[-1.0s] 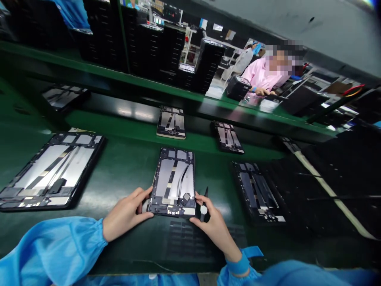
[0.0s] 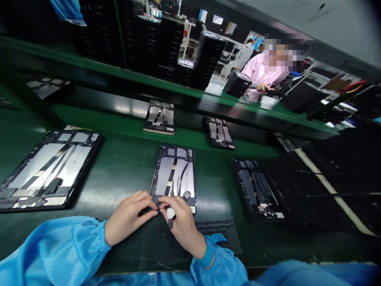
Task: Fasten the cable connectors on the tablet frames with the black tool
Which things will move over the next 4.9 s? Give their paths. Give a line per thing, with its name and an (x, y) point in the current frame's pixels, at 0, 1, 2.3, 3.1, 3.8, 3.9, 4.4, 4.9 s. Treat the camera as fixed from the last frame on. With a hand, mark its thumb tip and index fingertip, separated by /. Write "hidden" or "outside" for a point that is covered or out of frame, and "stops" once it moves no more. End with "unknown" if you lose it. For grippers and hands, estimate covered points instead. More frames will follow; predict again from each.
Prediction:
black tool with white tape band: (170, 216) (168, 215) (183, 218) (178, 223) (181, 218) (182, 219) (178, 222) (219, 236)
left hand: (156, 208)/(156, 211) (141, 213)/(157, 209) (141, 213)/(157, 209) (139, 214)/(155, 211) (141, 243)/(154, 239) (143, 249)/(155, 237) (140, 254)/(152, 242) (145, 257)/(154, 242)
right hand: (163, 208)/(156, 201) (165, 209)/(157, 199) (173, 214)/(168, 214) (167, 221)/(161, 219) (165, 220)/(166, 223) (165, 221)/(166, 226) (160, 225)/(162, 227) (198, 237)/(197, 240)

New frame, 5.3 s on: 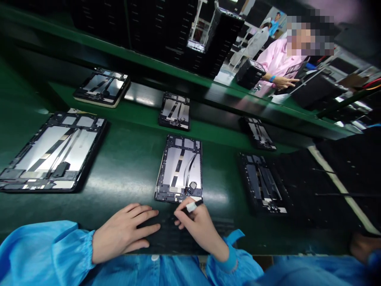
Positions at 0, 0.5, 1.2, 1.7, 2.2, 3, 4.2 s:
black tool with white tape band: (189, 207) (181, 206) (188, 178) (183, 178) (182, 178) (191, 182) (193, 186)
left hand: (154, 241)/(162, 227) (155, 242)/(161, 226) (156, 207)/(162, 205) (155, 203)/(160, 200) (154, 202)/(161, 201) (150, 201)/(164, 199) (157, 200)/(170, 196)
right hand: (174, 212)/(176, 215) (166, 210)/(168, 211) (174, 179)/(180, 182) (168, 180)/(174, 183) (168, 180)/(173, 184) (177, 181)/(181, 186) (183, 186)/(185, 190)

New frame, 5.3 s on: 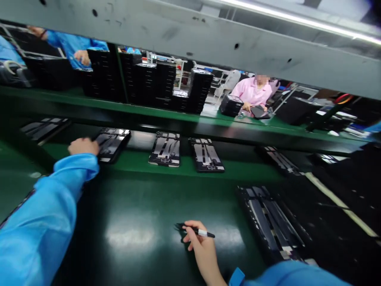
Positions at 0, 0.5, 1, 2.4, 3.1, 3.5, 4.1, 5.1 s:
black tool with white tape band: (198, 231) (199, 226) (214, 238) (177, 278) (173, 283) (173, 284) outside outside
open tablet frame with ribbon cables: (111, 145) (131, 172) (164, 217) (176, 222) stops
right hand: (185, 225)/(183, 225) (189, 217)/(185, 214) (205, 226)/(201, 213) (164, 271)/(159, 254) (165, 273)/(156, 258) (165, 272)/(156, 256) outside/(167, 282) outside

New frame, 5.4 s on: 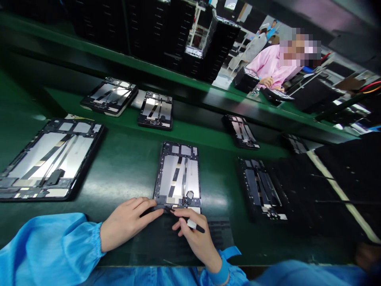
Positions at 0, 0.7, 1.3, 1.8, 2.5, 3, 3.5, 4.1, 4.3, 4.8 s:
black tool with white tape band: (189, 223) (185, 226) (190, 221) (176, 220) (190, 190) (184, 188) (184, 187) (180, 190) stops
left hand: (149, 214)/(162, 210) (145, 216)/(158, 212) (141, 236)/(155, 231) (145, 242)/(155, 240) (147, 216)/(160, 211) (146, 215)/(159, 211) (145, 214)/(159, 211) (145, 216)/(157, 210) (145, 216)/(157, 210) (145, 217)/(159, 212)
right hand: (178, 218)/(171, 217) (173, 221)/(167, 219) (172, 219)/(172, 220) (161, 224)/(164, 224) (176, 190)/(184, 193) (170, 189)/(176, 192) (169, 188)/(176, 192) (165, 194)/(172, 195) stops

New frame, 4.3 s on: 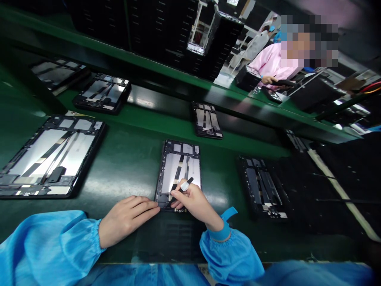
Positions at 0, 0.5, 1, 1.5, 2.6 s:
black tool with white tape band: (183, 188) (182, 189) (193, 195) stops
left hand: (147, 214)/(159, 208) (147, 215)/(162, 209) (147, 213)/(162, 209) (148, 212)/(162, 208) (151, 210)/(170, 206)
right hand: (167, 192)/(173, 194) (167, 191)/(174, 193) (181, 196)/(184, 201) stops

